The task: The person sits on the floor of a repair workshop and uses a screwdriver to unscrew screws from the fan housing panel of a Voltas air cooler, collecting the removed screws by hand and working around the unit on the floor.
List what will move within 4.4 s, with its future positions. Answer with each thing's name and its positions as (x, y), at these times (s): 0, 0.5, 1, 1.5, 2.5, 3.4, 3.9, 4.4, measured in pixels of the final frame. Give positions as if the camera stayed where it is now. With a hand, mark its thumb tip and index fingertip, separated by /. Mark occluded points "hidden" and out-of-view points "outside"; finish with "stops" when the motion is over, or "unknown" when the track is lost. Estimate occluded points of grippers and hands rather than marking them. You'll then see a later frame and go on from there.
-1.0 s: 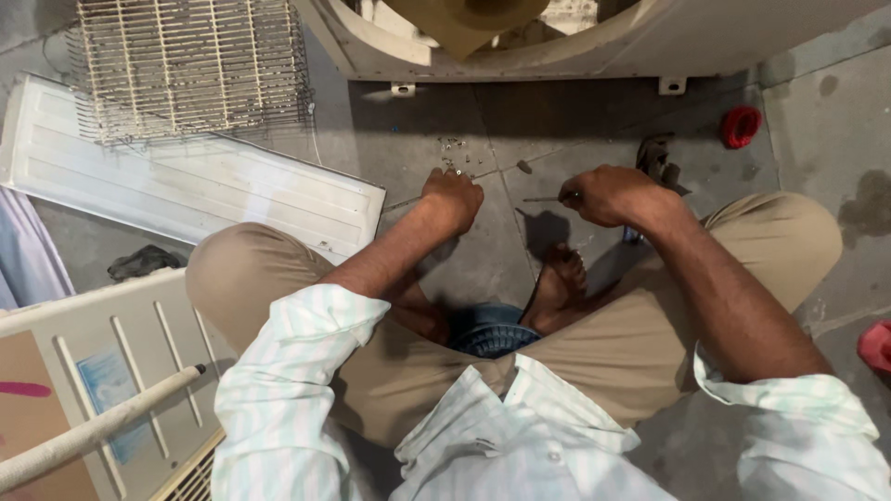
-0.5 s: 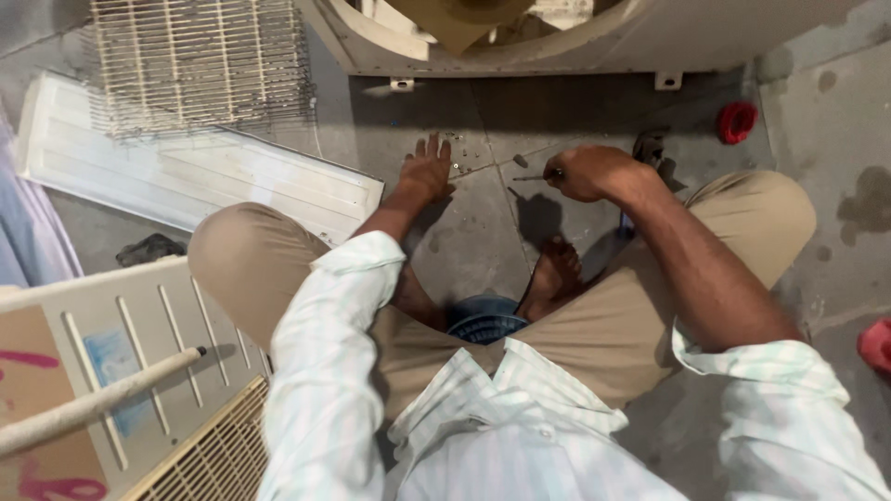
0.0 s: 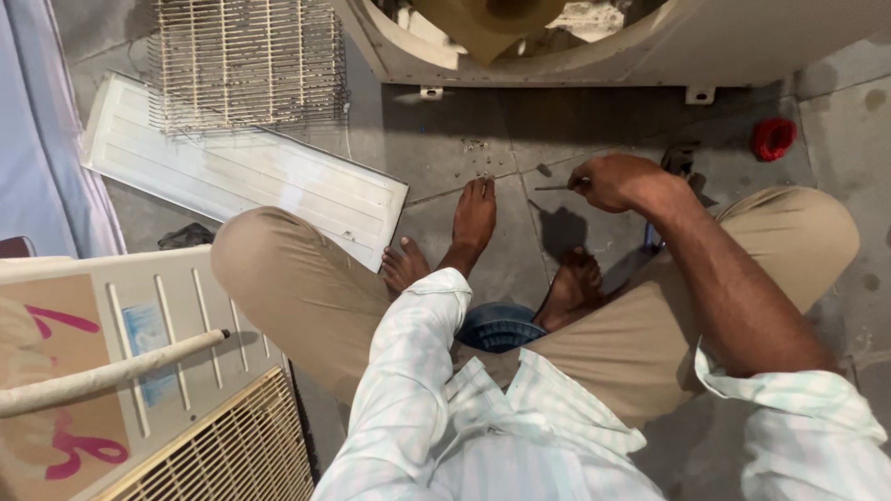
screwdriver with green and black handle: (572, 185) (572, 185) (574, 188) (575, 186) (572, 181) (569, 147) (620, 99) (644, 115)
small metal screw: hidden (489, 177) (490, 179) (485, 171) hidden (507, 136) (555, 29) (588, 31)
left hand: (490, 196)/(493, 170) (486, 183)/(486, 178) (490, 187)/(488, 179) (491, 168)/(489, 156) (495, 164)/(499, 153) (495, 116)/(508, 115) outside (583, 1)/(596, 7)
right hand: (581, 189)/(574, 185) (584, 191)/(576, 186) (583, 191)/(576, 186) (585, 191)/(577, 186) (582, 189)/(575, 181) (576, 162)/(575, 145) (626, 125)/(634, 103) (648, 138)/(658, 121)

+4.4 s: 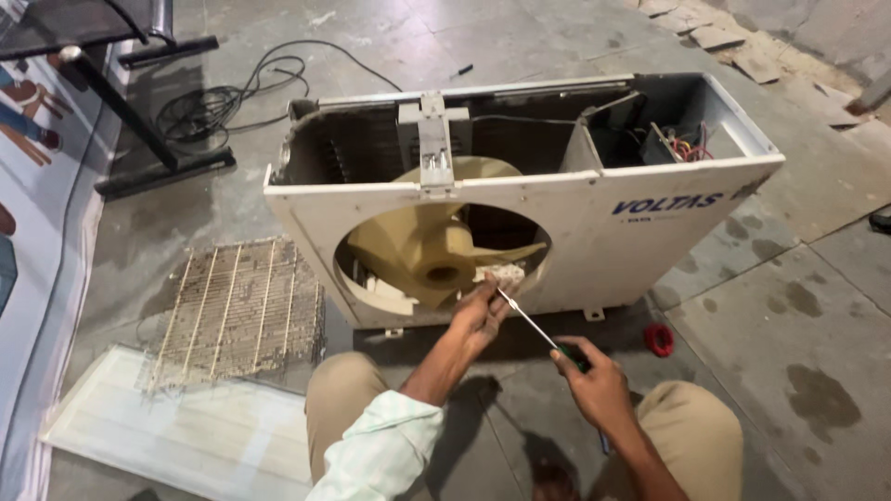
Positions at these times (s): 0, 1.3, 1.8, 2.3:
right hand: (555, 354)/(559, 341) (575, 364)/(570, 348) (565, 361)/(565, 344) (558, 369)/(555, 344)

